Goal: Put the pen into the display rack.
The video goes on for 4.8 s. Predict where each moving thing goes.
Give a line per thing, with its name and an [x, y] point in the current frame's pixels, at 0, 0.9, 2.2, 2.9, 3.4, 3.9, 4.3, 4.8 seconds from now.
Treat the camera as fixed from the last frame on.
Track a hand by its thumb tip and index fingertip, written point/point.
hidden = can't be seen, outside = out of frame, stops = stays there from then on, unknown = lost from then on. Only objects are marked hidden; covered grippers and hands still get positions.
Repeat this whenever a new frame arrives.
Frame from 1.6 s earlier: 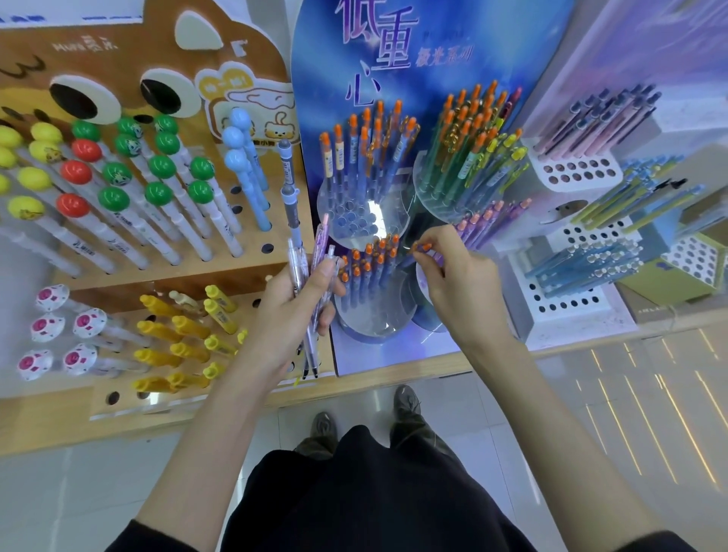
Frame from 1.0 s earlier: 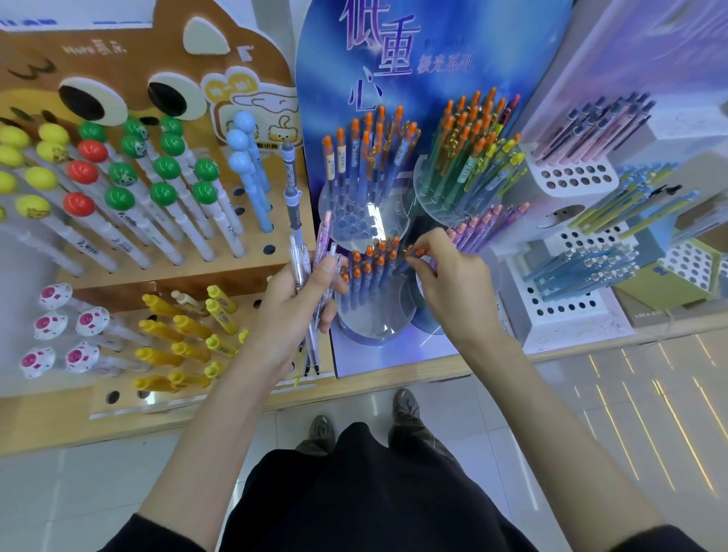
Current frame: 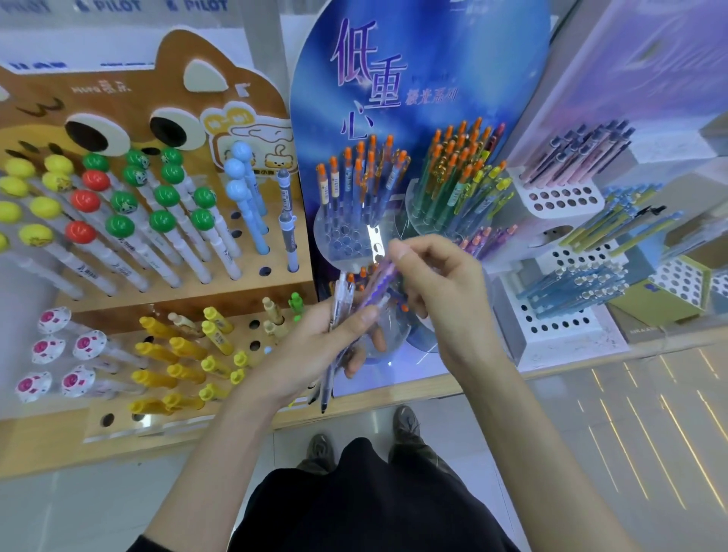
purple pen: [377, 289] [512, 262] [496, 258] [520, 256] hidden hidden hidden hidden
clear gel pen: [345, 313] [399, 277] [395, 291] [517, 343] outside outside outside [707, 236]
clear gel pen: [332, 339] [381, 302] [383, 307] [459, 369] [692, 330] [721, 243] [717, 234] [718, 242]
left hand: [375, 308]/[384, 314] [415, 275]/[418, 278] [403, 280]/[401, 282] [523, 280]/[508, 306] [685, 299]/[691, 310] [713, 233]/outside [714, 236]/outside [717, 243]/[723, 230]
right hand: [392, 244]/[392, 264] [538, 230]/[546, 238] [492, 252]/[505, 241] [555, 305]/[542, 313] outside outside outside [708, 240]/[703, 244]

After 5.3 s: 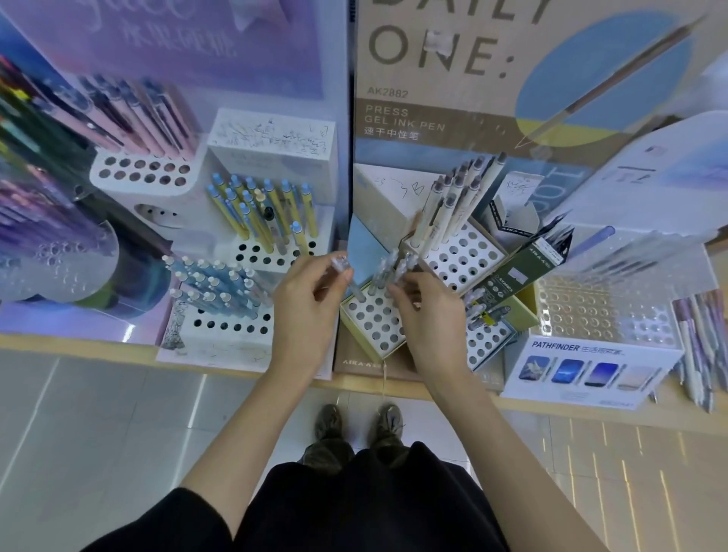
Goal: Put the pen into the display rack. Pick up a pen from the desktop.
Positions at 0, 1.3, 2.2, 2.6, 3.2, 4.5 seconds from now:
clear gel pen: [341, 266] [368, 281] hidden hidden hidden hidden
pile of assorted pens: [703, 344] [703, 344] [703, 344] [703, 344] [703, 344] outside
left hand: [347, 271]/[349, 259] [369, 287]/[361, 284] [413, 381]/[402, 347] [592, 395]/[591, 365] [710, 314]/[643, 287] outside/[687, 310]
right hand: [392, 282]/[403, 281] [386, 369]/[408, 334] [494, 414]/[504, 386] [696, 441]/[698, 415] outside outside

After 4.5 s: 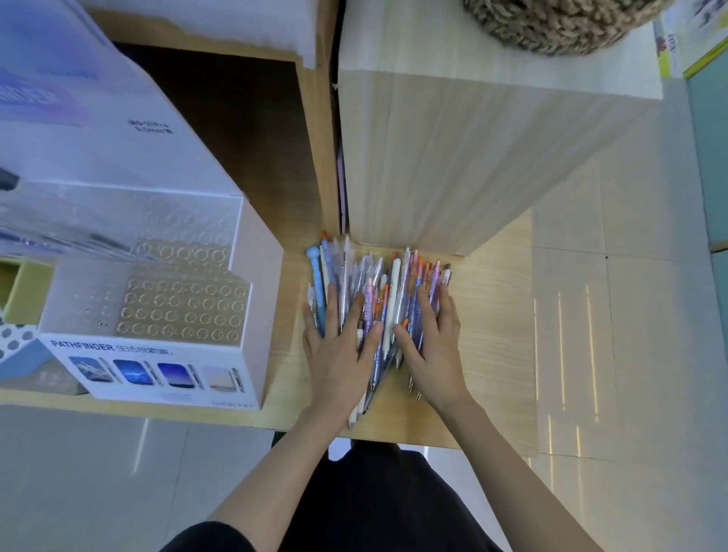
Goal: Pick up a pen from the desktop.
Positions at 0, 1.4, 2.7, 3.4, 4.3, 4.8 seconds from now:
bunch of clear pens with a blue ball-top pen: hidden hidden [317, 280] [334, 282] [317, 271] [319, 284]
bunch of orange-topped and purple pens: hidden [443, 310] [443, 310] [437, 297] [456, 299] [431, 304]
white gel pen: hidden hidden [454, 310] hidden [441, 315] [403, 309]
left hand: [378, 324]/[357, 288] [328, 358]/[296, 313] [325, 289]/[318, 298] [357, 285]/[342, 290] [341, 274]/[335, 285] [359, 302]/[345, 304]
right hand: [398, 323]/[423, 281] [418, 325]/[441, 286] [482, 306]/[463, 325] [413, 286]/[426, 295] [429, 284]/[428, 294] [397, 280]/[388, 276]

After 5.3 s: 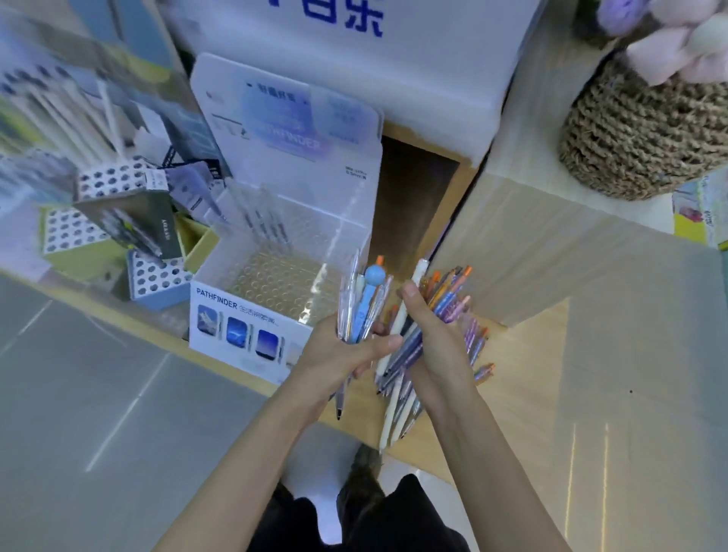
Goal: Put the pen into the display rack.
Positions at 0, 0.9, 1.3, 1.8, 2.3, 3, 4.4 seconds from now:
bunch of clear pens with a blue ball-top pen: [359, 313] outside outside outside outside outside outside
bunch of orange-topped and purple pens: [436, 313] outside outside outside outside outside [3, 71]
white gel pen: [403, 315] [3, 218] outside [50, 107] [18, 105] [48, 135] hidden
left hand: [399, 340]/[379, 337] [30, 260]/[6, 253] outside [12, 128]/outside [8, 133]/outside [7, 121]/outside [2, 80]/[3, 84]
right hand: [401, 288]/[393, 281] [28, 196]/[19, 213] outside/[37, 116] [72, 89]/[74, 110] [41, 100]/[26, 106] [51, 142]/[68, 128] [65, 100]/[89, 115]

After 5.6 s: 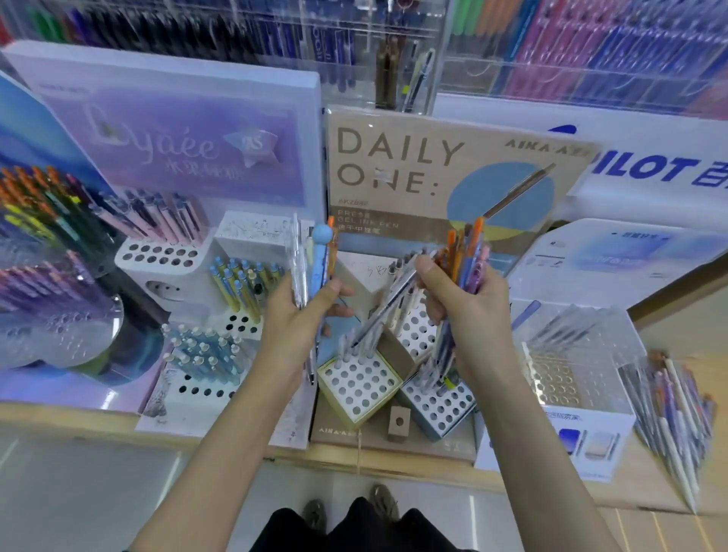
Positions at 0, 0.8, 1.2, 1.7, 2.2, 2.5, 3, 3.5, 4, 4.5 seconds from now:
bunch of clear pens with a blue ball-top pen: [312, 279] [257, 344] [245, 345] [276, 336] [337, 317] [329, 308] [331, 319] [344, 321] [360, 338] [365, 338]
bunch of orange-topped and purple pens: [464, 273] [366, 360] [347, 352] [367, 331] [422, 310] [485, 299] [446, 306] [427, 302] [437, 306] [477, 296]
clear gel pen: [384, 307] [334, 354] [329, 358] hidden hidden hidden hidden hidden hidden hidden
white gel pen: hidden hidden hidden [292, 323] [358, 306] [343, 296] [346, 315] [360, 319] [378, 337] [403, 315]
blue pen with orange top: [331, 256] [276, 330] [263, 331] [299, 332] [366, 325] [420, 311] [383, 330] [370, 329] [385, 350] [387, 350]
left hand: [337, 278]/[338, 275] [275, 351]/[278, 352] [263, 351]/[266, 343] [296, 343]/[314, 340] [362, 324]/[375, 313] [350, 309]/[353, 306] [370, 343]/[363, 327] [377, 343]/[374, 334] [389, 373]/[387, 359] [392, 367]/[382, 364]
right hand: [419, 257]/[430, 284] [346, 353]/[354, 374] [325, 347]/[339, 358] [331, 324]/[329, 325] [378, 301]/[389, 311] [440, 286]/[452, 298] [401, 305]/[408, 312] [380, 299]/[388, 292] [387, 317]/[398, 314] [425, 293]/[442, 280]

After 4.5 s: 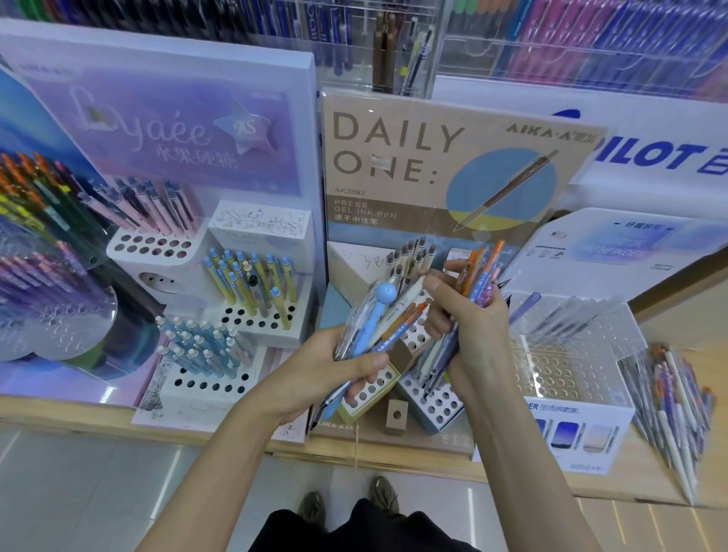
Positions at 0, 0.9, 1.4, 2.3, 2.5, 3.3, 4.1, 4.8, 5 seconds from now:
bunch of clear pens with a blue ball-top pen: [362, 330] [341, 300] [327, 299] [320, 289] [317, 285] [299, 313] outside outside outside
bunch of orange-topped and purple pens: [477, 287] [503, 248] [488, 242] [459, 240] [460, 237] [384, 275] [85, 332] outside outside
white gel pen: [400, 306] [448, 271] [445, 269] [431, 273] [430, 271] hidden hidden hidden hidden
blue pen with orange top: [384, 341] [353, 308] [341, 305] [335, 286] [333, 280] [314, 301] outside outside outside
blue pen with orange top: hidden hidden hidden hidden hidden [355, 263] [16, 366] outside outside
left hand: [390, 359]/[379, 356] [357, 309]/[366, 298] [349, 307]/[353, 291] [348, 301]/[349, 289] [344, 298]/[346, 285] [352, 330]/[335, 318] outside/[1, 393] outside outside
right hand: [423, 284]/[440, 271] [467, 241]/[476, 251] [460, 239]/[469, 253] [435, 247]/[447, 253] [437, 248]/[451, 256] [353, 244]/[324, 252] [30, 323]/[39, 318] outside outside

